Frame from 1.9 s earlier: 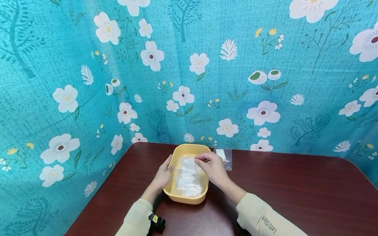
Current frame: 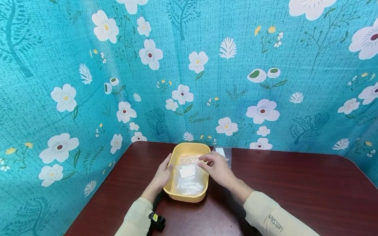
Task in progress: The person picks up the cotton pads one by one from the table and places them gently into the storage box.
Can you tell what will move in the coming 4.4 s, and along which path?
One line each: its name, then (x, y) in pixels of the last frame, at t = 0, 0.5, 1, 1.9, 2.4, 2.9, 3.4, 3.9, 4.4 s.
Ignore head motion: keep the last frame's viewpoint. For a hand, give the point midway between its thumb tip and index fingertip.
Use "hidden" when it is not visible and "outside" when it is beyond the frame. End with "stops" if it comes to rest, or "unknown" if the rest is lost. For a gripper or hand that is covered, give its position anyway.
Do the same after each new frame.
right hand: (202, 163) (221, 156) (231, 155) (231, 161) (231, 163) (232, 163) (232, 162) (232, 160) (234, 157)

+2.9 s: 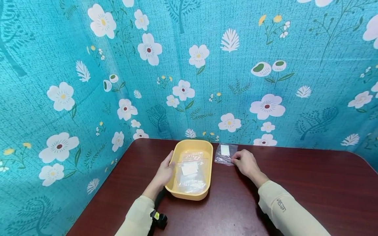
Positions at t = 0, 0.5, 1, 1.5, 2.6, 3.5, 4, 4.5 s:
cotton pad in small clear plastic bag: (226, 155) (226, 154) (226, 153) (227, 152) (224, 147) (223, 137) (217, 139) (203, 142)
right hand: (235, 161) (235, 160) (235, 158) (237, 155) (235, 146) (233, 136) (228, 138) (213, 141)

